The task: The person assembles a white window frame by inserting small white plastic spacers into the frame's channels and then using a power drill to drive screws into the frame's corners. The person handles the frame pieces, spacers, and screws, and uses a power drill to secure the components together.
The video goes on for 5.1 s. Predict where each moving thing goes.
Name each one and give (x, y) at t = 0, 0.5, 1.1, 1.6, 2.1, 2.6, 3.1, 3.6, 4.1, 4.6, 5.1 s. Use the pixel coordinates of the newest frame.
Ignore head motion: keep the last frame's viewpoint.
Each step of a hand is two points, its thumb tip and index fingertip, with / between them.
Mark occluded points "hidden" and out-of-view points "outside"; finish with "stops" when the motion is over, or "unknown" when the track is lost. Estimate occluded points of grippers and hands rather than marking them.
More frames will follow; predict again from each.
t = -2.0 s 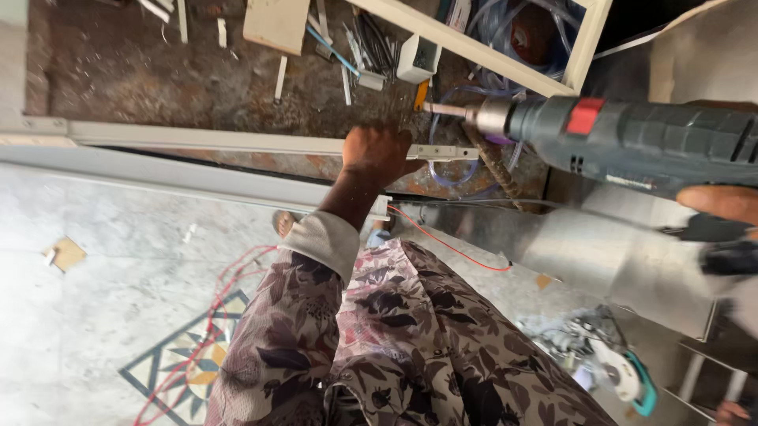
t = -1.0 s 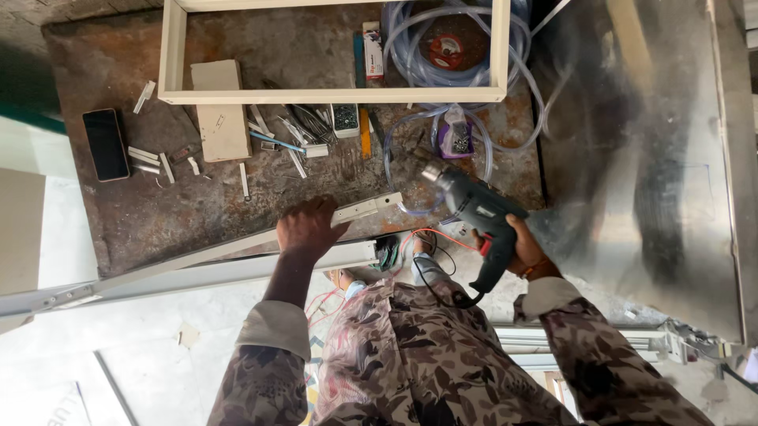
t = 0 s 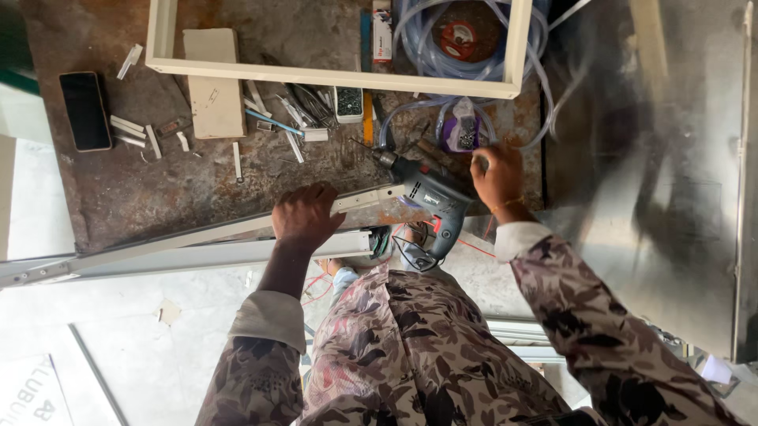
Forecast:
grey power drill: (435, 199) (435, 199) (435, 199) (444, 199) (457, 195) (468, 215) (471, 221) (471, 221) (471, 221) (471, 221) (483, 217)
hinged white shutter with marble-pattern panel: (213, 233) (213, 237) (218, 239) (231, 243) (236, 235) (214, 221) (208, 216) (208, 218) (205, 220) (206, 219) (214, 216)
small screw: hidden hidden hidden hidden hidden hidden hidden (481, 190) (501, 206) (496, 205) (508, 197)
left hand: (339, 212)/(331, 194) (346, 217)/(339, 199) (353, 216)/(345, 197) (365, 218)/(358, 206) (369, 210)/(363, 196) (359, 197)/(349, 178) (357, 192)/(346, 172) (359, 192)/(348, 171) (358, 193)/(348, 172) (354, 193)/(344, 174) (354, 194)/(343, 175)
right hand: (474, 158)/(477, 153) (471, 140)/(470, 132) (474, 136)/(472, 127) (394, 165)/(392, 158) (411, 153)/(410, 145) (470, 174)/(473, 165) (474, 166)/(477, 156) (477, 197)/(481, 188) (491, 211)/(495, 205) (489, 210)/(496, 206) (489, 248)/(501, 205)

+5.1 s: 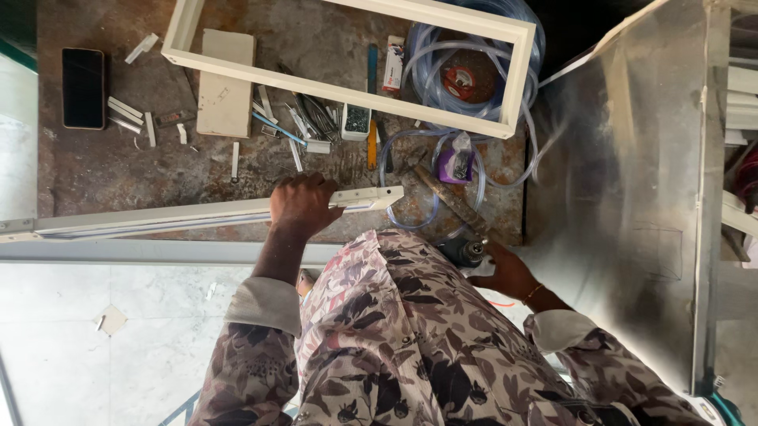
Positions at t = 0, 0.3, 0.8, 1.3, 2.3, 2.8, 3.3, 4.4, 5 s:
grey power drill: (463, 250) (464, 251) (492, 266) (474, 322) (478, 327) (491, 310) (629, 274) (558, 195) (566, 175)
hinged white shutter with marble-pattern panel: (195, 214) (188, 215) (192, 209) (198, 210) (194, 208) (193, 208) (204, 213) (225, 216) (220, 218)
small screw: (490, 232) (496, 230) (505, 226) (478, 232) (393, 206) (414, 225) (445, 197) (412, 198) (416, 196)
left hand: (344, 211)/(334, 191) (346, 210)/(336, 190) (349, 206)/(347, 178) (347, 206)/(338, 185) (346, 201)/(339, 180) (346, 203)/(339, 182) (346, 199)/(345, 193) (366, 203)/(366, 195) (369, 202)/(367, 196)
right hand: (466, 281)/(479, 241) (464, 277)/(459, 240) (494, 288)/(496, 249) (467, 339)/(480, 279) (508, 372)/(494, 312) (511, 363)/(509, 326) (678, 336)/(654, 296) (619, 209)/(600, 176) (636, 187)/(613, 156)

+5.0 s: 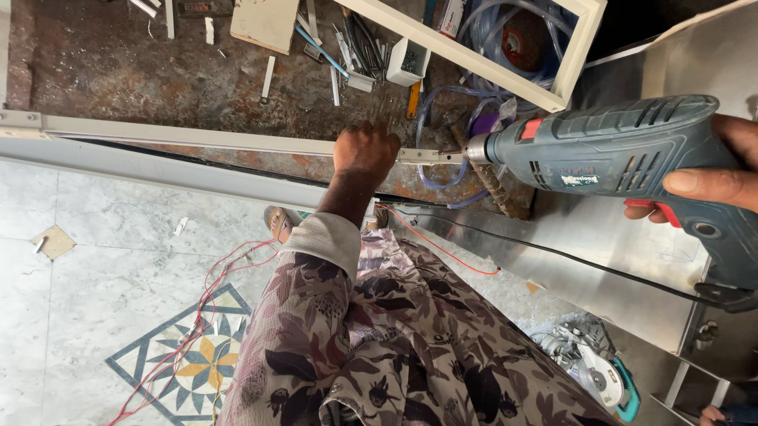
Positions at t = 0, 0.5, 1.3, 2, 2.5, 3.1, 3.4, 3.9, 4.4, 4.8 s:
grey power drill: (616, 154) (621, 147) (636, 139) (626, 148) (603, 173) (527, 220) (524, 186) (513, 178) (533, 185) (533, 185)
hinged white shutter with marble-pattern panel: (219, 141) (222, 144) (234, 146) (235, 146) (218, 141) (184, 129) (185, 129) (191, 131) (212, 129) (219, 133)
left hand: (384, 153)/(383, 147) (394, 150)/(391, 151) (397, 153)/(396, 154) (398, 153)/(396, 153) (385, 149)/(385, 150) (356, 154)/(345, 130) (355, 158)/(335, 130) (352, 147)/(346, 127) (367, 147)/(375, 124) (381, 166)/(360, 161)
right hand: (671, 176)/(644, 146) (646, 195)/(633, 115) (661, 188)/(637, 112) (656, 199)/(625, 118) (633, 221)/(626, 141) (542, 231)/(517, 218) (540, 190)/(507, 180) (505, 175)/(505, 194) (445, 194)/(477, 168) (399, 160)/(399, 144)

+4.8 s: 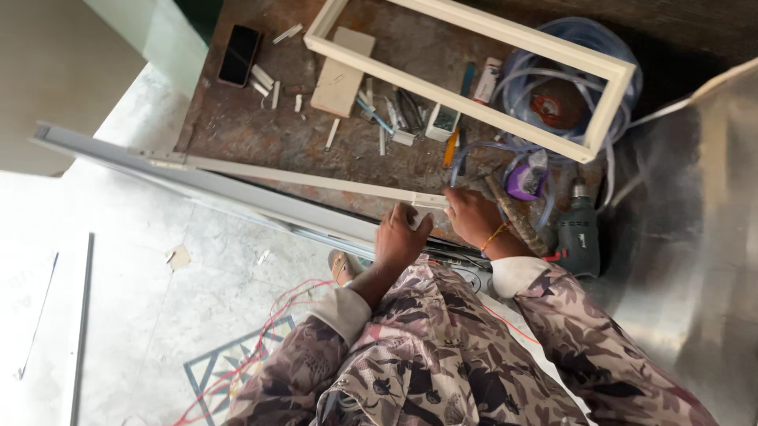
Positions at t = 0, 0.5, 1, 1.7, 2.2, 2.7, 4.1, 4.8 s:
hinged white shutter with marble-pattern panel: (302, 179) (298, 181) (315, 181) (332, 192) (316, 194) (297, 196) (169, 300) (164, 309)
open white rectangular frame: (469, 65) (469, 65) (469, 65) (469, 65) (469, 65) (469, 65) (412, 110) (352, 167)
left hand: (428, 214)/(412, 210) (423, 198)/(427, 221) (428, 200)/(423, 217) (185, 163)/(198, 169) (180, 167)/(201, 182) (329, 194)/(337, 198) (166, 332)/(167, 311) (164, 337)/(162, 313)
right hand: (446, 211)/(448, 197) (454, 210)/(452, 202) (465, 207)/(459, 193) (479, 219)/(479, 206) (466, 223)/(465, 209) (454, 230)/(442, 213) (545, 177)/(547, 174) (470, 213)/(474, 207)

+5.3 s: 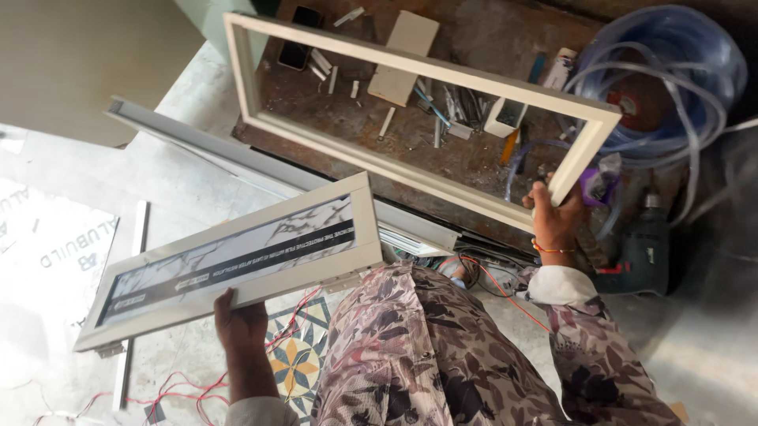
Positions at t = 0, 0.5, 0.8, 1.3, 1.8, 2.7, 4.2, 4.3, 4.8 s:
hinged white shutter with marble-pattern panel: (231, 260) (211, 259) (210, 257) (225, 256) (245, 251) (242, 254) (293, 260) (314, 255) (333, 257)
open white rectangular frame: (409, 121) (377, 141) (366, 139) (367, 138) (374, 145) (390, 136) (389, 127) stops
left hand: (227, 290)/(229, 274) (220, 284)/(218, 265) (224, 283)/(219, 262) (234, 280)/(234, 261) (251, 280)/(251, 271) (250, 279)/(250, 261) (280, 263)/(261, 243) (305, 252)/(286, 230) (345, 245)/(339, 225)
right hand: (537, 185)/(550, 175) (512, 208)/(520, 202) (500, 207)/(507, 203) (505, 209)/(509, 203) (515, 214)/(518, 207) (530, 188)/(536, 180) (540, 280)/(540, 257) (500, 288)/(497, 261) (487, 266)/(488, 266)

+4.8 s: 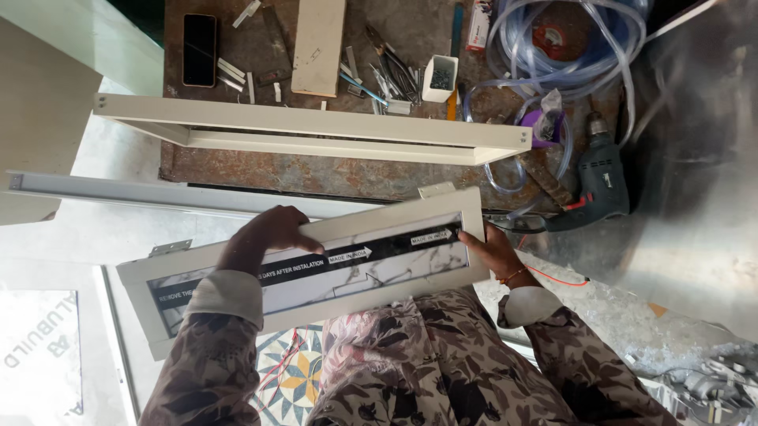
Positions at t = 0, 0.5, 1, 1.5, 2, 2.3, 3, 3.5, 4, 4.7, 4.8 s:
hinged white shutter with marble-pattern panel: (310, 270) (342, 272) (352, 233) (343, 217) (338, 217) (340, 219) (344, 221) (354, 229) (352, 241) (341, 252) (339, 248)
open white rectangular frame: (317, 130) (317, 130) (317, 130) (317, 130) (317, 130) (317, 130) (317, 130) (318, 134) (319, 134) (323, 160) (322, 153)
left hand: (318, 255)/(307, 236) (300, 237)/(271, 216) (202, 216)/(175, 217) (214, 198)/(191, 200) (212, 201)/(188, 196) (213, 203)/(188, 197) (221, 205)/(193, 195) (232, 209)/(206, 199) (225, 216)/(198, 206) (368, 210)/(352, 176) (370, 206)/(354, 171)
right hand: (463, 232)/(464, 230) (476, 224)/(474, 233) (482, 211)/(489, 214) (477, 209)/(486, 209) (472, 217)/(488, 215) (471, 216)/(491, 210) (467, 200)/(484, 194) (396, 170)/(402, 159) (386, 176)/(390, 163) (374, 194)/(380, 177) (376, 196)/(383, 177)

